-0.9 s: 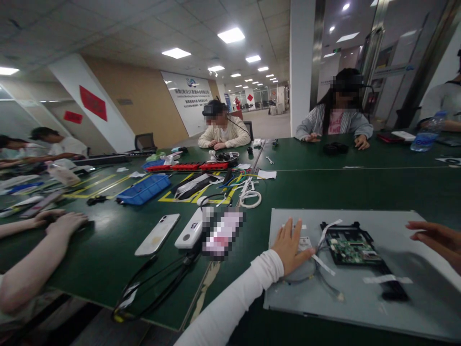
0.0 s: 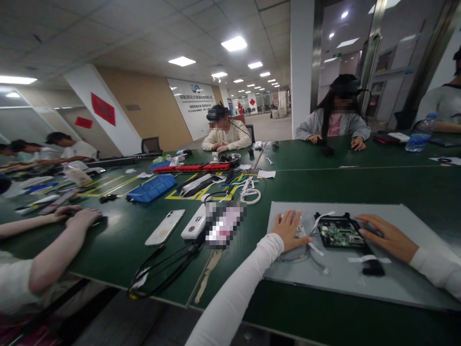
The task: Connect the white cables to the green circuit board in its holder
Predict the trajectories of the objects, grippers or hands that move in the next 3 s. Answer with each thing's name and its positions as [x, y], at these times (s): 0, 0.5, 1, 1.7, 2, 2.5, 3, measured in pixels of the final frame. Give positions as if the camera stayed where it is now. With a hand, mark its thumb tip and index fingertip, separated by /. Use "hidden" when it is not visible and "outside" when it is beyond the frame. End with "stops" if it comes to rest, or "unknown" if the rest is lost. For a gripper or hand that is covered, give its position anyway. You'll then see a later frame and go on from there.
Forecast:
left hand: [312, 241]/[302, 212] [315, 243]/[307, 213] [324, 248]/[321, 220] [324, 246]/[322, 224] [323, 240]/[320, 226] [323, 234]/[320, 226] [321, 232]/[318, 224]
right hand: [364, 233]/[356, 219] [360, 234]/[351, 221] [358, 236]/[350, 225] [362, 238]/[354, 226] [367, 232]/[360, 222] [377, 228]/[372, 219] [373, 228]/[371, 220]

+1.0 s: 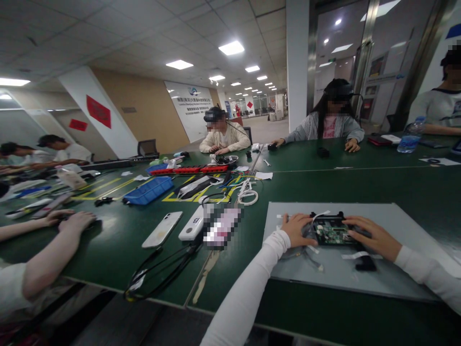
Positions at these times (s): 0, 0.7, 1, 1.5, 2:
left hand: [319, 247]/[316, 220] [319, 245]/[317, 224] [318, 239]/[316, 226] [318, 234]/[316, 226] [317, 232]/[314, 224]
right hand: [352, 235]/[344, 224] [355, 236]/[348, 225] [360, 231]/[353, 221] [369, 226]/[364, 218] [366, 226]/[363, 219]

